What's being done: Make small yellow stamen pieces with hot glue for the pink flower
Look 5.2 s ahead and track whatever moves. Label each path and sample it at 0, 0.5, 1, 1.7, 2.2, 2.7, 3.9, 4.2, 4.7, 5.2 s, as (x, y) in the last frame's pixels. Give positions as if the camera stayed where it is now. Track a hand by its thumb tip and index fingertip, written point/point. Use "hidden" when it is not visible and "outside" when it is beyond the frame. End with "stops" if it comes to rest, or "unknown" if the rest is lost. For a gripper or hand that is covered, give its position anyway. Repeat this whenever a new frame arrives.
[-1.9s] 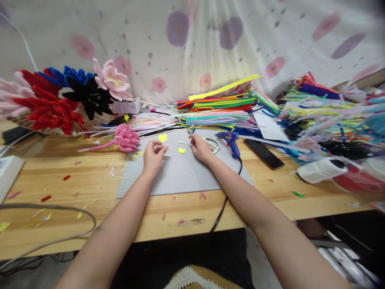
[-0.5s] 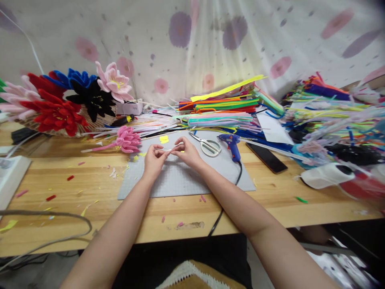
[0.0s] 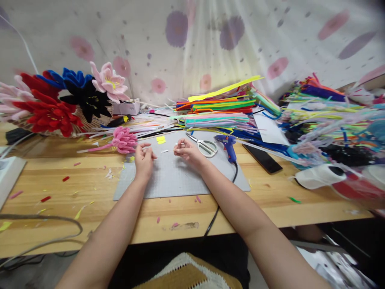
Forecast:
left hand: (153, 147)/(151, 145) (176, 157)/(173, 147) (178, 150)/(174, 145) (159, 159)/(153, 151) (150, 157)/(148, 148) (153, 157)/(146, 139) (161, 151)/(159, 139) (160, 149)/(154, 139) stops
right hand: (177, 151)/(180, 144) (185, 152)/(185, 147) (184, 150)/(184, 146) (187, 143)/(189, 141) (189, 139)/(189, 148) (185, 142)/(186, 148) (188, 145)/(188, 142) (186, 146)/(185, 142) (187, 145)/(186, 141) (175, 147)/(175, 142)

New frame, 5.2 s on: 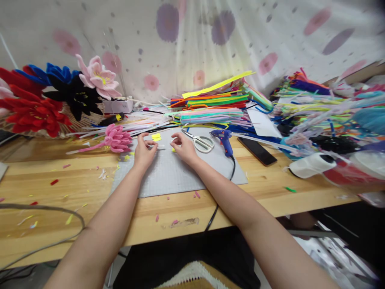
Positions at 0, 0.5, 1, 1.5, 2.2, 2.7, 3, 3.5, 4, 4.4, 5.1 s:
blue hot glue gun: (224, 138) (224, 138) (224, 138) (224, 138) (224, 138) (224, 138) (224, 138) (224, 138) (206, 134) (191, 144) (190, 144)
short white pipe cleaner piece: (161, 148) hidden hidden hidden (169, 142) (168, 145) (160, 148) (164, 148) stops
left hand: (157, 145)/(150, 134) (157, 146)/(148, 134) (157, 146)/(148, 135) (154, 146)/(147, 136) (167, 152)/(167, 144) (164, 150)/(166, 144) (158, 148)/(157, 140) (162, 149)/(158, 141) stops
right hand: (171, 144)/(170, 138) (161, 145)/(157, 137) (160, 145)/(160, 138) (168, 140)/(168, 133) (170, 149)/(167, 142) (170, 150)/(166, 142) (192, 149)/(193, 147) (216, 143)/(221, 143) (201, 137)/(202, 145) (184, 147)/(190, 155) (182, 148)/(189, 156)

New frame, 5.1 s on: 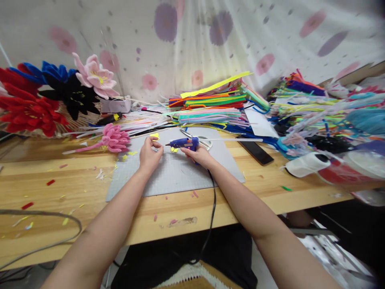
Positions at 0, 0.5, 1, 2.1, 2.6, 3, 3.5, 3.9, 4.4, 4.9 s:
blue hot glue gun: (188, 144) (188, 144) (188, 143) (220, 135) stops
right hand: (181, 148)/(187, 156) (181, 148)/(188, 156) (181, 148)/(188, 156) (213, 136)/(218, 138) (202, 151)/(207, 150) (175, 151)/(176, 145) (179, 147)/(179, 142) (179, 148)/(178, 142) (177, 145)/(177, 140) (177, 143)/(177, 141)

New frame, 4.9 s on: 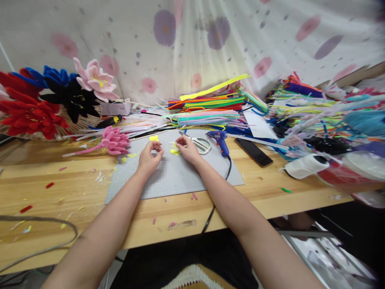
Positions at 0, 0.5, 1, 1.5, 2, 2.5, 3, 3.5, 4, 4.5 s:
right hand: (177, 145)/(176, 143) (175, 149)/(170, 148) (176, 153)/(169, 146) (175, 155)/(167, 148) (174, 153)/(170, 145) (172, 152)/(171, 142) (171, 153)/(170, 143) (165, 151)/(173, 138) stops

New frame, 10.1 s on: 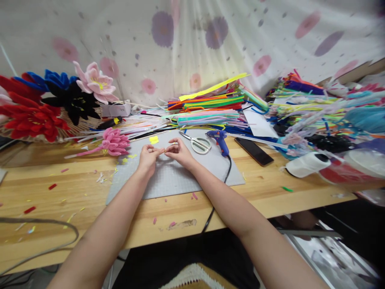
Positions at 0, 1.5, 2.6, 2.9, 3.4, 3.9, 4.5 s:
blue hot glue gun: (220, 139) (220, 139) (220, 139) (220, 139) (218, 136) (191, 148) (189, 150)
right hand: (164, 154)/(170, 144) (164, 154)/(171, 144) (173, 155)/(177, 148) (212, 154)/(219, 155) (213, 143)/(219, 140) (184, 153)/(188, 155) (182, 156)/(184, 154)

